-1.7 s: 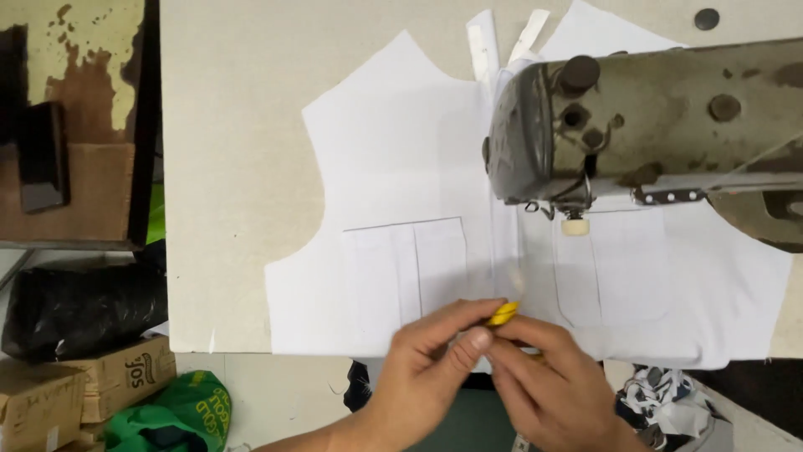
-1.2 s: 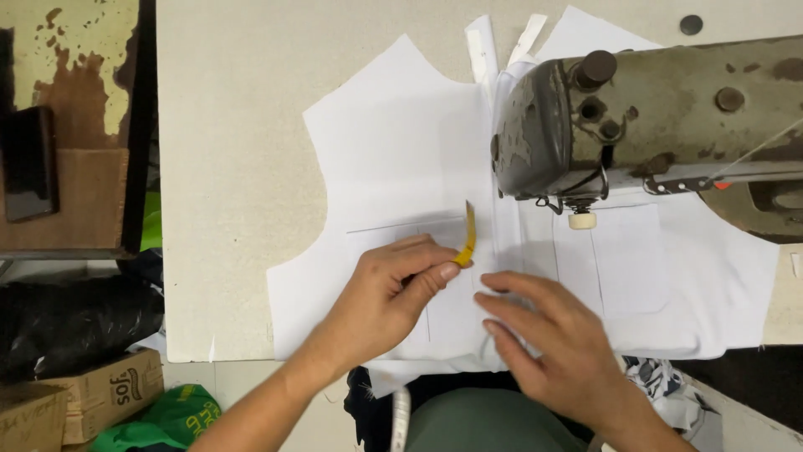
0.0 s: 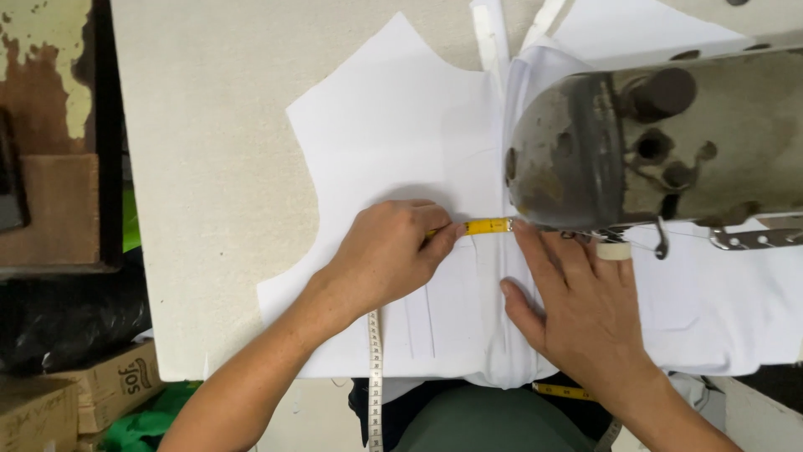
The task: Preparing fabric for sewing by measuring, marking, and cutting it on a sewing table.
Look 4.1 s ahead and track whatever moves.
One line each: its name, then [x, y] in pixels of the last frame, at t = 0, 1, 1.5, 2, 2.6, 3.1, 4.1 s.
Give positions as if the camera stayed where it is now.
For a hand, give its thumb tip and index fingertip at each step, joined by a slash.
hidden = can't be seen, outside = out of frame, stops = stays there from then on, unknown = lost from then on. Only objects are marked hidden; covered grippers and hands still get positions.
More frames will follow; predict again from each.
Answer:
left hand: [459, 226]/[427, 254] [445, 234]/[426, 248] [443, 242]/[434, 238] [443, 239]/[429, 244] [443, 236]/[430, 248] [446, 238]/[432, 246] [450, 228]/[433, 244]

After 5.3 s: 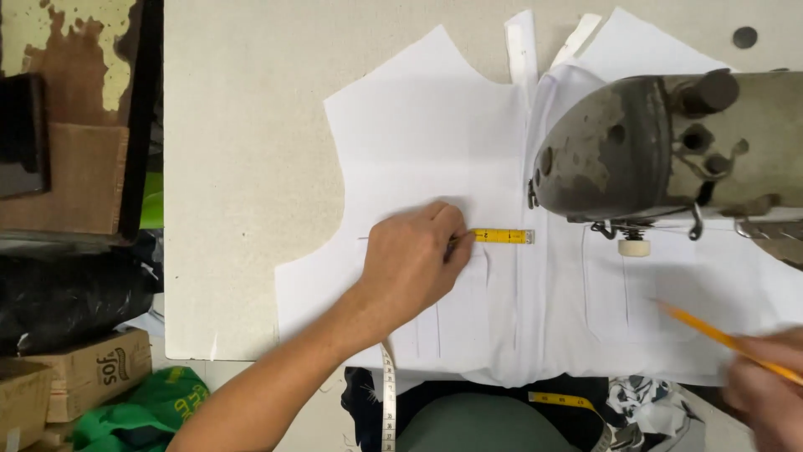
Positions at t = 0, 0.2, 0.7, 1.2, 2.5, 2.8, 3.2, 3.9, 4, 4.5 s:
yellow and white measuring tape: [494, 235] [493, 239] [491, 239] [483, 239] hidden [362, 413] stops
yellow pencil: [730, 340] [610, 317] [564, 277] [538, 244] outside hidden hidden hidden hidden hidden
white pleated pocket piece: [439, 314] [439, 314] [439, 314] [439, 314] [439, 314] [448, 320] [453, 336] [464, 451] [464, 450] [445, 445]
right hand: [733, 370]/[732, 347] [600, 302]/[599, 304] [556, 283]/[564, 277] [511, 241]/[500, 234] outside [647, 299]/[643, 274] [492, 319]/[501, 304] [491, 424]/[473, 405] [485, 423]/[468, 405] [469, 426]/[455, 413]

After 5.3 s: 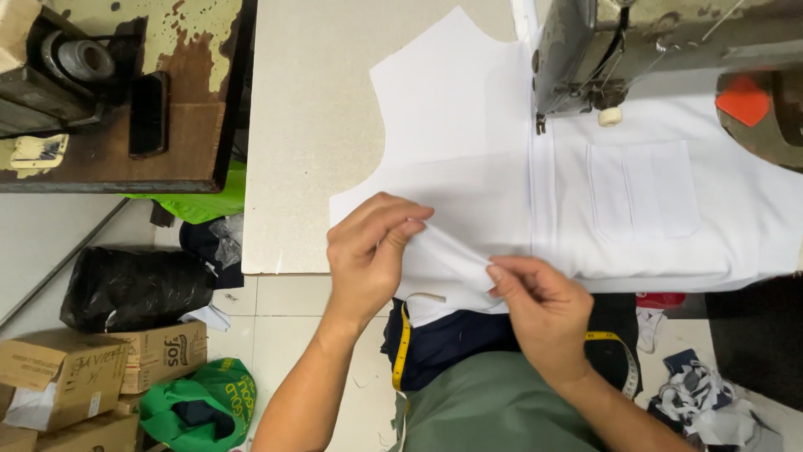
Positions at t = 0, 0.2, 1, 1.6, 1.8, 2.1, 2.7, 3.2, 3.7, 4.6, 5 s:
white shirt front: [540, 169] [540, 169] [540, 169] [532, 146] [564, 157] [558, 144] [528, 124] stops
white pleated pocket piece: [445, 261] [431, 254] [457, 230] [469, 235] [499, 239] [499, 240] [498, 238] [491, 231] [490, 231] [479, 229] [477, 231]
left hand: [415, 213]/[428, 212] [455, 169]/[451, 175] [491, 146]/[483, 149] [508, 144]/[494, 148] [537, 147]/[523, 151] [540, 145]/[528, 149] [533, 140]/[529, 144] [490, 160]/[485, 157] [439, 155]/[433, 162] [445, 163]/[441, 165] [447, 165]/[443, 166]
right hand: [491, 273]/[493, 265] [470, 274]/[465, 286] [484, 242]/[501, 245] [569, 181]/[606, 173] [605, 184]/[632, 138] [533, 209]/[537, 179] [529, 216]/[536, 173] [531, 211]/[534, 173] [531, 237]/[535, 189] [532, 229]/[531, 174] [535, 232]/[533, 166]

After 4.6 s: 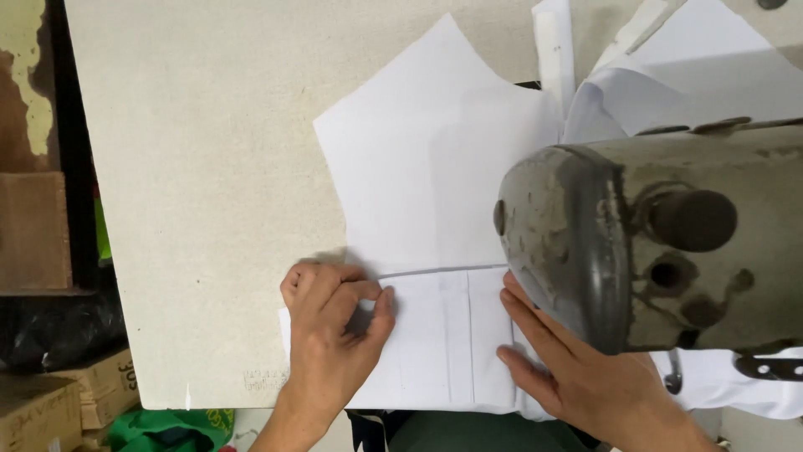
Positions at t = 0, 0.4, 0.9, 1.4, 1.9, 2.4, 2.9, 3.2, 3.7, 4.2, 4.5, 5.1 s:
white shirt front: [499, 251] [499, 251] [499, 251] [532, 273] [541, 274] [547, 256] [551, 250] [550, 249] [568, 275] stops
white pleated pocket piece: [439, 336] [439, 338] [451, 337] [451, 343] [449, 342] [449, 303] [451, 302] [454, 307] [456, 304] [454, 314] stops
left hand: [386, 289]/[380, 301] [390, 288]/[382, 300] [427, 330]/[434, 308] [506, 362]/[505, 302] [503, 353]/[504, 293] [504, 317]/[504, 253] [506, 317]/[507, 252] [510, 326]/[515, 267] [509, 322]/[516, 268] [510, 333]/[516, 278] [508, 330]/[517, 276] [481, 323]/[507, 288]
right hand: [504, 361]/[502, 296] [508, 358]/[504, 288] [504, 355]/[505, 291] [525, 293]/[540, 264] [542, 239]/[545, 215] [550, 204]/[553, 187] [551, 203]/[553, 205] [559, 223]/[575, 221] unknown

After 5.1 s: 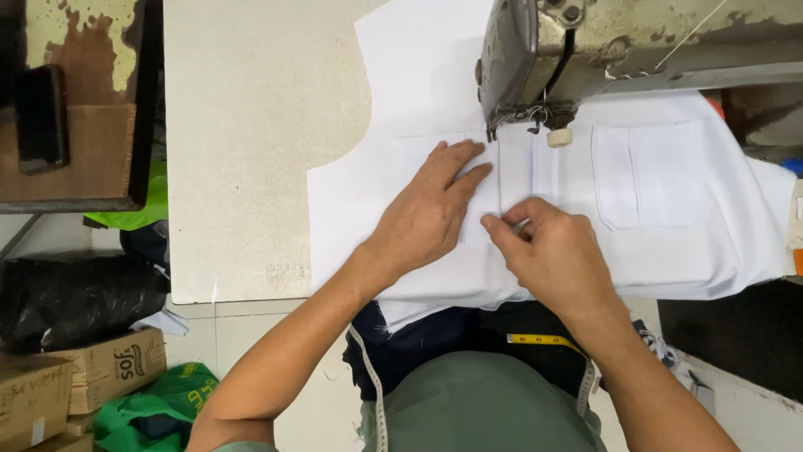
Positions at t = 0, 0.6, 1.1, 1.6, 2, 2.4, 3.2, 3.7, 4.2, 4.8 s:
left hand: [468, 190]/[489, 167] [499, 224]/[507, 173] [498, 283]/[513, 245] [494, 195]/[507, 176] [493, 195]/[511, 166] [496, 218]/[515, 176] [466, 243]/[463, 219] [467, 238]/[462, 213] [463, 216]/[456, 215] [441, 232]/[449, 216]
right hand: [492, 219]/[510, 225] [518, 235]/[529, 237] [513, 214]/[498, 204] [497, 246]/[493, 235] [494, 229]/[505, 239] [505, 232]/[513, 244] [499, 237]/[497, 227] [491, 227]/[495, 217] [492, 213]/[498, 213] [471, 256]/[463, 223]

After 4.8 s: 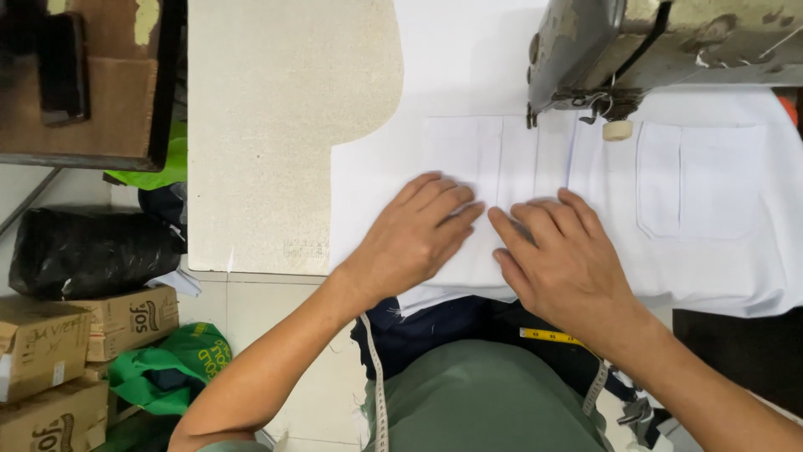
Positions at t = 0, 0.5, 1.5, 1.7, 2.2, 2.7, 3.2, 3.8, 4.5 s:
white shirt front: [575, 153] [575, 153] [575, 153] [575, 153] [575, 153] [572, 146] [571, 140] [554, 129] [514, 133]
white pleated pocket piece: [481, 168] [482, 171] [486, 163] [476, 167] [474, 141] [482, 158] [489, 135] [484, 108] [462, 110]
left hand: [470, 223]/[480, 206] [512, 211]/[519, 174] [500, 242]/[521, 212] [489, 239]/[504, 195] [452, 175]/[459, 150] [498, 242]/[517, 213] [499, 220]/[521, 189] [500, 196]/[522, 166] [481, 199]/[494, 168]
right hand: [499, 251]/[494, 215] [500, 261]/[502, 225] [534, 271]/[534, 224] [535, 275]/[530, 224] [531, 272]/[526, 225] [530, 264]/[527, 214] [536, 241]/[535, 192] [546, 177]/[535, 156] [564, 132]/[588, 157]

